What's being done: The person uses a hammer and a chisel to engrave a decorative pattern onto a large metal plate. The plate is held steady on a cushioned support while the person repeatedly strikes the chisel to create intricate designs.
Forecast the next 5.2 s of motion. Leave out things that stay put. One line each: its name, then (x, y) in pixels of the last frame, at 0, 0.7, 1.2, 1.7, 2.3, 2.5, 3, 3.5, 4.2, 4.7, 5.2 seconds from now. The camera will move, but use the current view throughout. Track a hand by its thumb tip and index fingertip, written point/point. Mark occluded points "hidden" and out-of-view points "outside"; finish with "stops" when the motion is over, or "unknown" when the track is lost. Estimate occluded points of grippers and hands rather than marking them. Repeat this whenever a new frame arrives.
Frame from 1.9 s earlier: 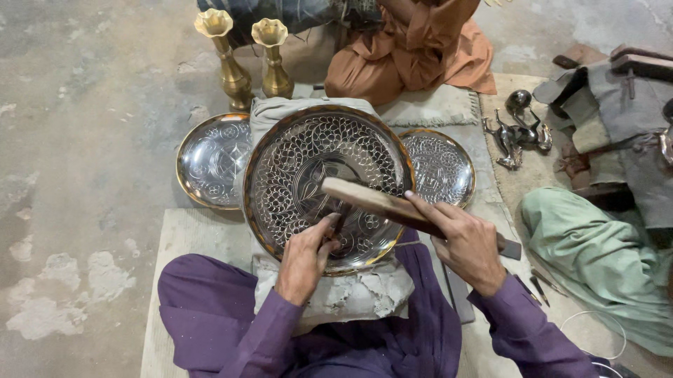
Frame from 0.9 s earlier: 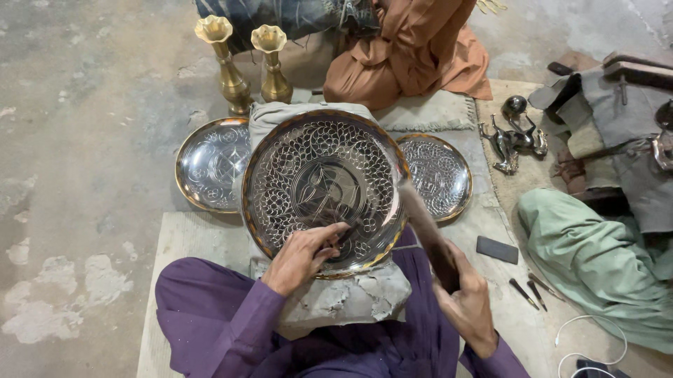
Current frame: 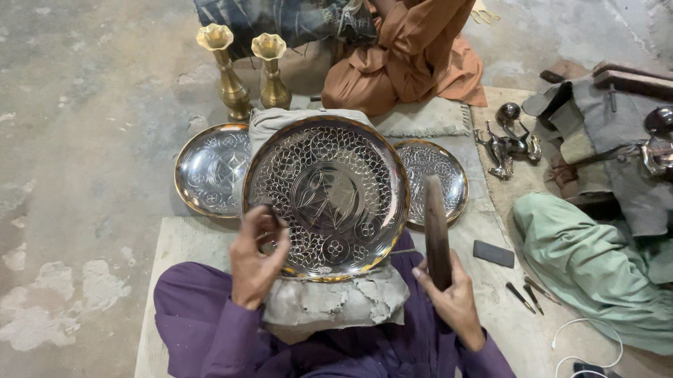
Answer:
large engraved metal plate: (326, 198) (437, 164) (442, 182) (332, 193) (327, 195) stops
wooden hammer stick: (436, 235) (575, 169) (604, 202) (438, 182) (479, 222) (451, 241) (404, 205) (400, 212) (377, 188) (365, 187) (393, 200)
small dark metal chisel: (276, 217) (316, 207) (314, 210) (236, 228) (255, 241) (300, 235) (324, 227) (325, 228) (324, 231) (313, 234) (313, 232)
left hand: (284, 233)/(273, 209) (336, 203)/(333, 187) (330, 206)/(328, 191) (252, 225)/(244, 209) (267, 244)/(266, 231) (315, 248)/(295, 217) (331, 249)/(319, 217) (329, 247)/(321, 216) (327, 247)/(320, 218) (325, 250)/(308, 225) (325, 247)/(308, 222)
right hand: (416, 270)/(426, 257) (503, 197)/(543, 174) (512, 219)/(537, 220) (407, 215)/(417, 197) (423, 250)/(440, 235) (382, 273)/(397, 259) (412, 252)/(422, 211) (427, 233)/(404, 195) (412, 225)/(394, 173) (407, 217)/(377, 171) (414, 214)/(386, 180)

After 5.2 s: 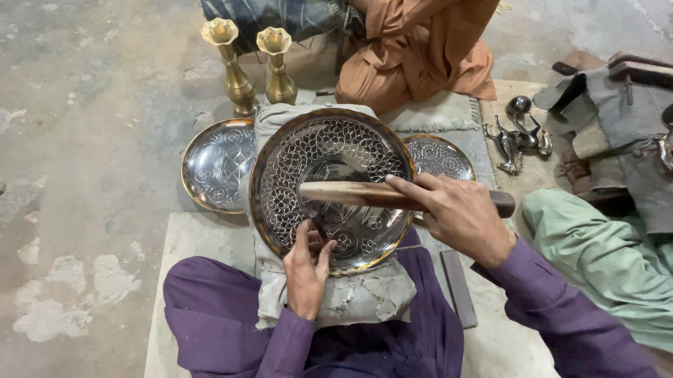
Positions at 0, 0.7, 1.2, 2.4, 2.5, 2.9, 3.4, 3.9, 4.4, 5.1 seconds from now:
wooden hammer stick: (400, 196) (384, 194) (378, 189) (443, 227) (416, 253) (440, 289) (432, 257) (426, 230) (403, 196) (393, 196)
small dark metal chisel: (319, 228) (320, 229) (321, 227) (360, 237) (359, 246) (368, 256) (348, 236) (351, 235) (342, 226) (316, 231)
left hand: (330, 243)/(314, 217) (330, 244)/(313, 218) (331, 243)/(314, 219) (345, 257)/(364, 225) (346, 259)/(368, 232) (347, 266)/(372, 246) (341, 253)/(352, 223) (341, 254)/(353, 225) (337, 246)/(339, 216) (328, 248)/(310, 222)
right hand: (421, 210)/(392, 176) (407, 196)/(370, 173) (411, 203)/(372, 170) (435, 265)/(453, 224) (446, 283)/(438, 246) (438, 309)/(457, 278) (443, 292)/(447, 250) (445, 264)/(447, 220) (430, 230)/(421, 183) (408, 199)/(369, 174)

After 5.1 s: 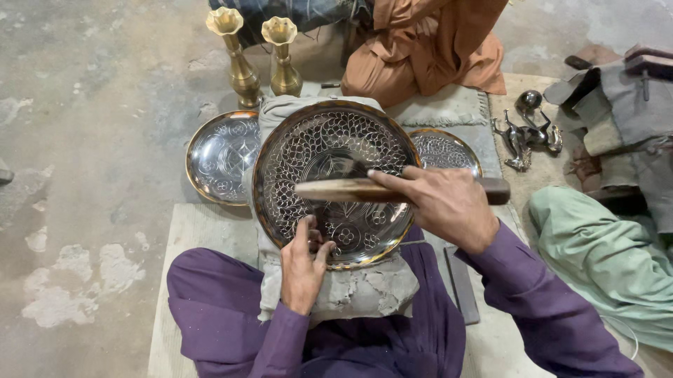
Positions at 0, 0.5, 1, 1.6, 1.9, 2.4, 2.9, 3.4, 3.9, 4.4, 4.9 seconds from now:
wooden hammer stick: (397, 191) (410, 200) (406, 185) (419, 235) (458, 261) (422, 223) (417, 196) (381, 185) (395, 183) (359, 172) (373, 169)
small dark metal chisel: (320, 225) (339, 222) (343, 222) (359, 232) (365, 243) (342, 221) (340, 225) (319, 233) (322, 230) (322, 230) (330, 228)
left hand: (331, 242)/(314, 216) (340, 242)/(335, 211) (339, 243)/(340, 212) (349, 250)/(362, 222) (348, 255)/(371, 232) (345, 241)/(339, 212) (340, 241)/(334, 213) (337, 244)/(316, 228) (338, 239)/(318, 222) (340, 241)/(318, 223) (341, 240)/(327, 217)
right hand: (413, 194)/(374, 168) (439, 223)/(410, 180) (431, 229)/(418, 172) (449, 266)/(441, 227) (446, 280)/(460, 250) (449, 263)/(444, 219) (437, 207)/(405, 174) (399, 190)/(355, 162) (409, 192)/(380, 162) (398, 189)/(361, 147) (406, 196)/(379, 148)

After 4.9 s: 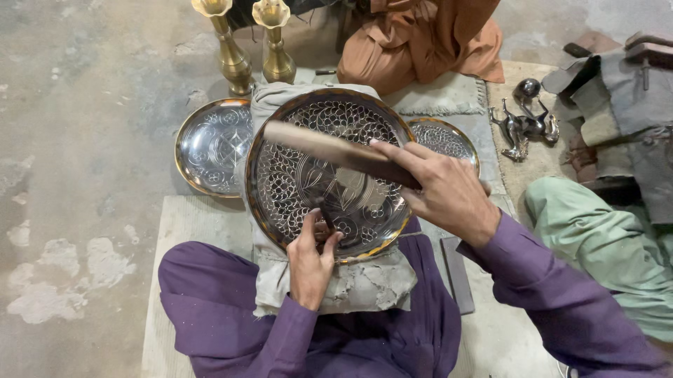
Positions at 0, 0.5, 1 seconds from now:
wooden hammer stick: (370, 161) (407, 172) (467, 219)
small dark metal chisel: (326, 220) (346, 216) (367, 230)
left hand: (337, 233)/(323, 209) (344, 236)/(344, 204) (351, 246)/(372, 219)
right hand: (404, 189)/(377, 139) (432, 212)/(421, 162) (443, 252)/(461, 218)

